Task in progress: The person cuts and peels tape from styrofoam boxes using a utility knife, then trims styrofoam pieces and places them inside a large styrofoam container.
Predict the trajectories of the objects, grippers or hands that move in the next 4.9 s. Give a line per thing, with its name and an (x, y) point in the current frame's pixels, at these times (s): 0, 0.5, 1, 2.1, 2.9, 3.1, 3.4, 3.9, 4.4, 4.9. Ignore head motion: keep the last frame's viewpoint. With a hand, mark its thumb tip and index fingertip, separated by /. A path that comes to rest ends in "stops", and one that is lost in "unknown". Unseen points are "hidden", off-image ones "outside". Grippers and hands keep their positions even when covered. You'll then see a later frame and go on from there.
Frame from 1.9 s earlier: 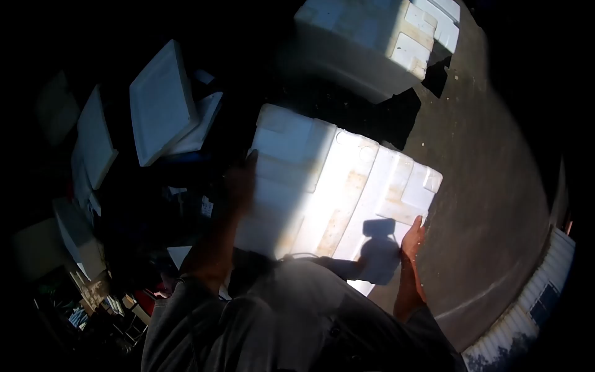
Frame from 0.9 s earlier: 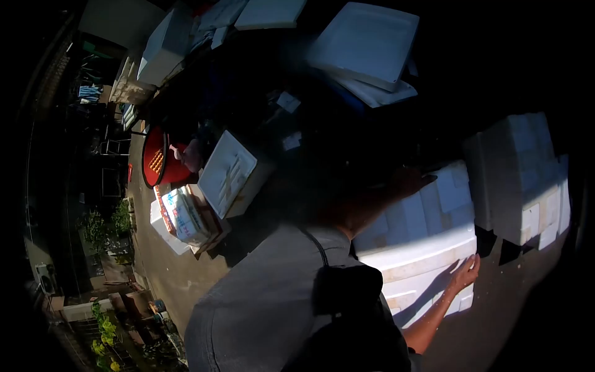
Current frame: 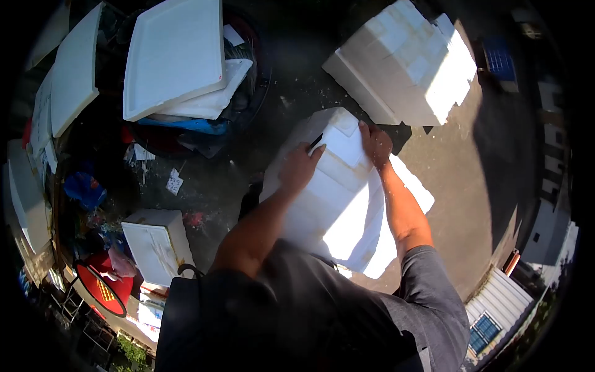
white styrofoam box with ribbed bottom: (330, 191) (357, 203) (361, 210) (339, 209) (356, 221) (377, 220) (420, 224) (427, 235) stops
red and black utility knife: (312, 145) (281, 192) hidden (339, 230) (321, 277) (318, 280) (334, 273) (357, 234) (361, 238) (368, 245)
left hand: (322, 148)/(308, 147) (289, 195)/(278, 189) (302, 196)/(285, 191) (278, 197)/(277, 184) (280, 249)/(292, 228) (300, 246)/(312, 224) (393, 224)/(402, 205) (423, 232)/(429, 212) (423, 237)/(429, 215) (415, 232)/(425, 213)
right hand: (363, 121)/(367, 127) (401, 250)/(397, 253) (391, 258)/(384, 259) (335, 228)/(341, 219) (316, 274)/(314, 273) (317, 278)/(312, 276) (334, 272)/(330, 272) (354, 236)/(355, 237) (370, 231)/(367, 231) (377, 242)/(375, 243)

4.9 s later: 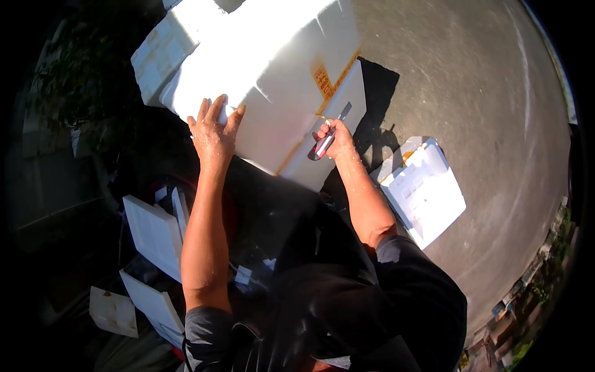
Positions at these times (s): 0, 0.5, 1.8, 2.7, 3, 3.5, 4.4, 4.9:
white styrofoam box with ribbed bottom: (265, 79) (264, 84) (271, 207) (270, 233) (259, 236) (257, 193) (270, 159) (266, 164)
red and black utility knife: (329, 135) (430, 62) hidden (288, 264) (276, 219) (230, 146) (223, 106) (221, 111)
yellow printed packing tape: (327, 95) (386, 65) (304, 109) (270, 199) (208, 251) (264, 247) (315, 207) (323, 201)
left hand: (242, 111)/(222, 99) (228, 153)/(205, 139) (262, 230)/(241, 219) (201, 263)/(203, 257) (169, 296)/(170, 291) (254, 259)/(257, 258) (285, 211)/(289, 209) (282, 214)/(285, 213)
right hand: (329, 121)/(329, 125) (442, 52)/(438, 54) unknown

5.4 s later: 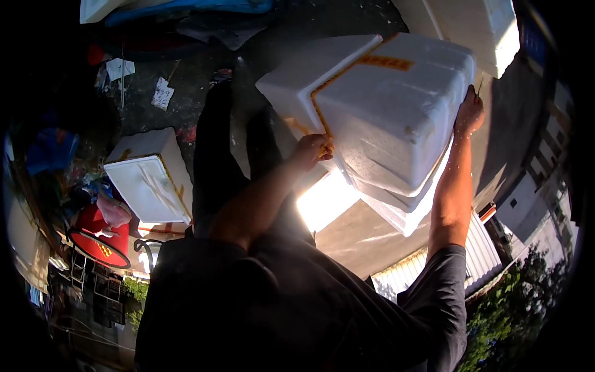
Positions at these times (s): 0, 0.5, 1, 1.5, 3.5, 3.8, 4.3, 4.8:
white styrofoam box with ribbed bottom: (395, 112) (394, 113) (389, 131) (379, 161) (275, 232) (257, 232) (259, 234) (266, 235)
red and black utility knife: (475, 95) (475, 98) (461, 143) (424, 185) (224, 247) (204, 254) stops
yellow printed packing tape: (314, 141) (314, 138) (285, 62) (431, 61) (487, 289) (353, 170) (289, 155) (384, 284)
left hand: (328, 139)/(332, 141) (318, 136)/(317, 131) (278, 54)/(285, 52) (437, 37)/(440, 38) unknown
right hand: (470, 86)/(470, 98) (469, 89)/(468, 101) (460, 136)/(455, 144) (426, 179)/(431, 181) (222, 243)/(243, 248) (206, 249)/(222, 252) (202, 252)/(214, 253) (201, 251)/(216, 253)

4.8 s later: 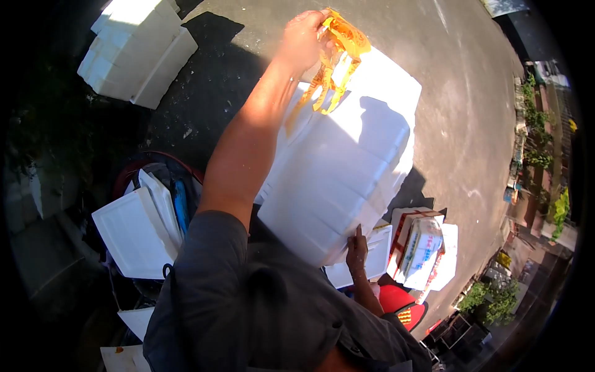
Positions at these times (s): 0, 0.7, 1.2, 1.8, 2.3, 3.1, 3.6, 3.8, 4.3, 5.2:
white styrofoam box with ribbed bottom: (335, 177) (281, 152) (188, 132) (191, 138) (109, 85) (107, 129) stops
plain white styrofoam box: (284, 130) hidden hidden hidden (137, 142) (195, 80) stops
red and black utility knife: (353, 240) (307, 207) (304, 178) (309, 171) (295, 170) (131, 183) (183, 284) (215, 318) (278, 336) (329, 348)
yellow printed packing tape: (339, 51) (279, 134) (223, 106) (243, 106) (154, 73) (157, 155) (173, 213) (192, 253) (265, 285) (309, 311)
left hand: (326, 20)/(331, 20) (284, 175)/(277, 178) (221, 143)/(220, 148) (238, 155)/(237, 157) (160, 98)/(161, 102) (105, 203)/(113, 202) (186, 281)/(187, 264) (231, 320)/(231, 308) (296, 337)/(300, 333) (364, 317)/(360, 309)
right hand: (350, 238)/(358, 225) (306, 206)/(307, 192) (294, 174)/(298, 166) (300, 159)/(304, 161) (286, 172)/(288, 163) (122, 189)/(131, 187) (170, 294)/(179, 293) (203, 329)/(212, 327) (285, 343)/(286, 337) (338, 349)/(339, 347)

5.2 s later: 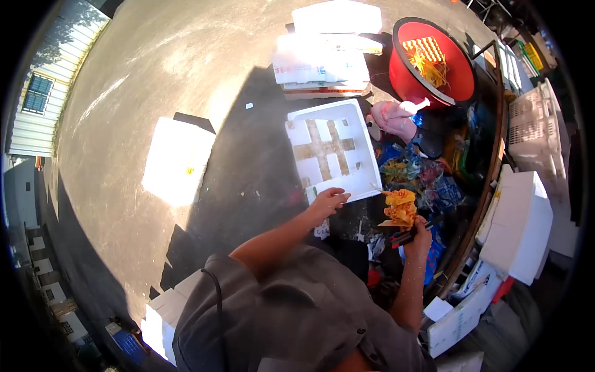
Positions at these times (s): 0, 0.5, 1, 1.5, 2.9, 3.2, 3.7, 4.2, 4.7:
red and black utility knife: (409, 235) (479, 175) (437, 150) (370, 55) (391, 156) (334, 122) (328, 91) hidden hidden
yellow printed packing tape: (400, 208) (470, 179) (442, 162) stops
stack of foam lids with red and blue printed tape: (321, 61) (321, 61) (321, 61) (327, 57) (442, 65) stops
white foam lid with green tape: hidden hidden hidden hidden (318, 59) (318, 59) (316, 68) (337, 97) (440, 67)
open styrofoam box with orange tape: (325, 89) (325, 89) (325, 89) (325, 89) (325, 89) (325, 89) (325, 89) (311, 61) (283, 66)
left hand: (347, 196)/(345, 193) (314, 161)/(315, 163) (272, 63)/(271, 68) (282, 62)/(279, 66) (359, 94)/(355, 95) (279, 117)/(276, 122) (279, 79)/(275, 84) (285, 85)/(280, 89) (242, 103)/(239, 107)
right hand: (419, 218)/(417, 215) (481, 162)/(482, 160) (436, 137)/(436, 137) (368, 38)/(375, 46) (393, 146)/(393, 151) (330, 110)/(334, 116) (331, 79)/(331, 84) (370, 126)/(376, 134) (458, 119)/(453, 123)

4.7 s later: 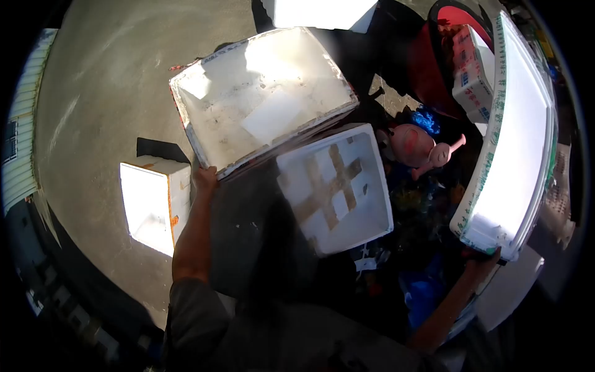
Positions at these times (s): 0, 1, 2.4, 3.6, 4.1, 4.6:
red and black utility knife: hidden (366, 340) (366, 362) (417, 316) (369, 328) (405, 325)
open styrofoam box with orange tape: (263, 100) (341, 270) (343, 332) stops
orange printed tape strip: hidden (359, 157) (359, 157) (393, 290) (390, 309) (386, 311)
left hand: (212, 167)/(210, 169) (292, 334)/(295, 330) outside/(334, 371) outside/(316, 364) (334, 368)/(322, 359) (333, 368)/(322, 359)
right hand: (501, 246)/(495, 235) (359, 346)/(360, 334) (362, 366)/(366, 359) (417, 311)/(415, 311) (368, 334)/(371, 328) (393, 334)/(396, 323)

